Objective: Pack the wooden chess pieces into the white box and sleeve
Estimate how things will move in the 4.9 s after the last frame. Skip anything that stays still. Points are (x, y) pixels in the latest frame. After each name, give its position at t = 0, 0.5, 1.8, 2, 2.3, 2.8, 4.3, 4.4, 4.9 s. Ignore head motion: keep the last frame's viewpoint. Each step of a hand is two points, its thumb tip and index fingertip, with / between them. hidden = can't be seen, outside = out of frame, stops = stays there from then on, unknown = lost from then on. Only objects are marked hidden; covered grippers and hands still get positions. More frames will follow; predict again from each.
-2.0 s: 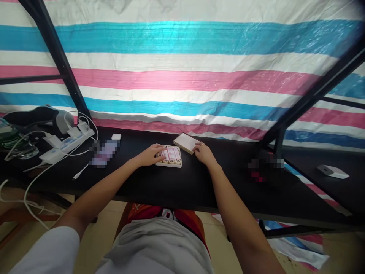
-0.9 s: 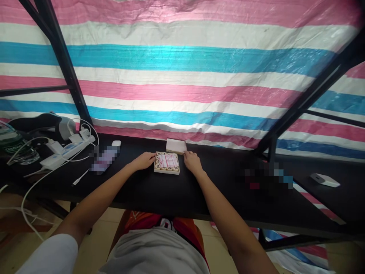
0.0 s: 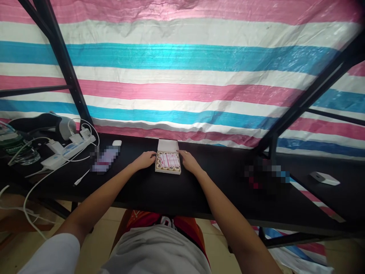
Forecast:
folded pink and white paper: (169, 160) (171, 159) (184, 152) stops
right hand: (185, 158)/(177, 150) (176, 160)/(178, 154) (185, 156)/(186, 155) (184, 156)/(184, 152) (185, 156)/(184, 155) (180, 157)/(173, 152) (184, 156)/(183, 157) (182, 156)/(181, 157) (174, 160)/(174, 158)

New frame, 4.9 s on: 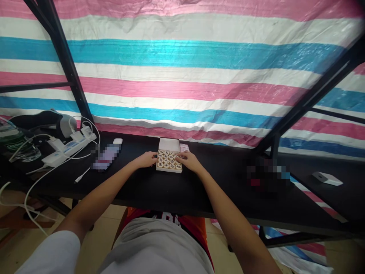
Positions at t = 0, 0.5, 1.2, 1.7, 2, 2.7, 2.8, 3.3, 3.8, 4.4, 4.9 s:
round wooden chess piece: (177, 158) (190, 157) hidden hidden hidden hidden hidden hidden (186, 157) stops
round wooden chess piece: hidden hidden (177, 160) (183, 155) (183, 160) hidden hidden hidden (184, 160) stops
round wooden chess piece: hidden hidden hidden hidden hidden hidden (178, 163) (183, 157) (190, 162) stops
right hand: (175, 158)/(175, 157) (190, 154)/(191, 155) (177, 161)/(175, 159) (181, 157)/(181, 155) (183, 161)/(184, 159) (178, 164)/(177, 160) (176, 168)/(176, 163) (182, 161)/(183, 160) (191, 161)/(192, 161) (188, 157)/(187, 153) (171, 169)/(170, 167)

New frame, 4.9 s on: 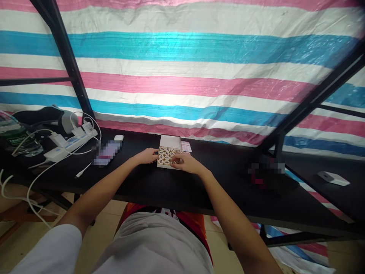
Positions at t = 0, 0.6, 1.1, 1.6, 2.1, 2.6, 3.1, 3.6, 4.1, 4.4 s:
round wooden chess piece: (173, 161) (185, 160) stops
round wooden chess piece: hidden hidden hidden (178, 155) (194, 162) (191, 162) stops
round wooden chess piece: hidden hidden hidden hidden hidden hidden hidden (173, 157) (193, 158) (198, 167)
right hand: (171, 165)/(171, 163) (188, 162)/(184, 156) (178, 156)/(176, 155) (180, 156)/(179, 152) (196, 166)/(193, 158) (193, 165)/(191, 156) (188, 154)/(188, 151) (175, 159)/(171, 155) (194, 162)/(190, 151) (198, 169)/(193, 157)

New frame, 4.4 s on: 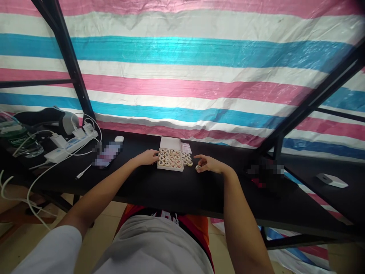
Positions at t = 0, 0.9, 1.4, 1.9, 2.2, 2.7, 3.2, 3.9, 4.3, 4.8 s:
round wooden chess piece: (198, 168) (190, 167) (186, 167) stops
round wooden chess piece: hidden hidden hidden hidden (168, 162) (194, 159) (194, 168) (191, 168) stops
round wooden chess piece: hidden hidden hidden hidden hidden hidden hidden hidden (168, 160) (196, 151)
right hand: (198, 171)/(193, 159) (195, 171)/(194, 169) (188, 167)/(192, 171) (168, 166)/(167, 164) (167, 166)/(167, 163) (194, 162)/(193, 155) (194, 169)/(193, 160) (191, 162)/(192, 157) (167, 163)/(167, 163) (194, 152)/(193, 149)

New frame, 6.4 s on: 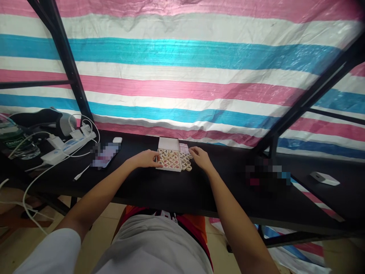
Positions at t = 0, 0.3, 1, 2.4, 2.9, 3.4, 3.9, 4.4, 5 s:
left hand: (162, 167)/(158, 163) (162, 167)/(157, 165) (165, 159)/(166, 154) (167, 161)/(171, 154) (171, 164)/(176, 160) (161, 158)/(164, 157) (160, 157)/(163, 154) (159, 156)/(162, 153) (161, 157)/(162, 159)
right hand: (191, 151)/(189, 151) (190, 150)/(188, 150) (183, 153)/(183, 149) (173, 161)/(172, 157) (175, 159)/(174, 159) (170, 159)/(168, 158) (193, 158)/(194, 159) (197, 164)/(197, 162) (194, 158)/(194, 159)

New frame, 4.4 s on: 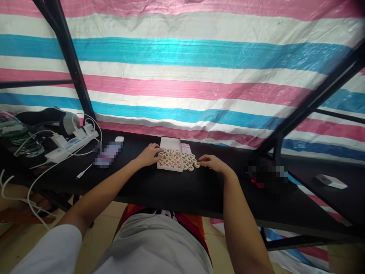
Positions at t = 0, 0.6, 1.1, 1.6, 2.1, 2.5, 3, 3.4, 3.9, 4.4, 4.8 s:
left hand: (161, 156)/(164, 153) (163, 157)/(164, 159) (163, 158)/(166, 154) (173, 166)/(176, 160) (161, 153)/(162, 152) (164, 157)/(166, 155) (168, 160)/(168, 160) (169, 161)/(171, 158) (172, 167)/(175, 164) (163, 152)/(166, 150) (164, 155)/(166, 155)
right hand: (199, 164)/(199, 162) (196, 158)/(196, 160) (189, 153)/(188, 152) (174, 163)/(173, 161) (199, 164)/(202, 165) (196, 168)/(201, 169) (198, 151)/(199, 157) (186, 154)/(187, 159) (178, 158)/(176, 157) (202, 150)/(201, 151) (200, 155)/(200, 157)

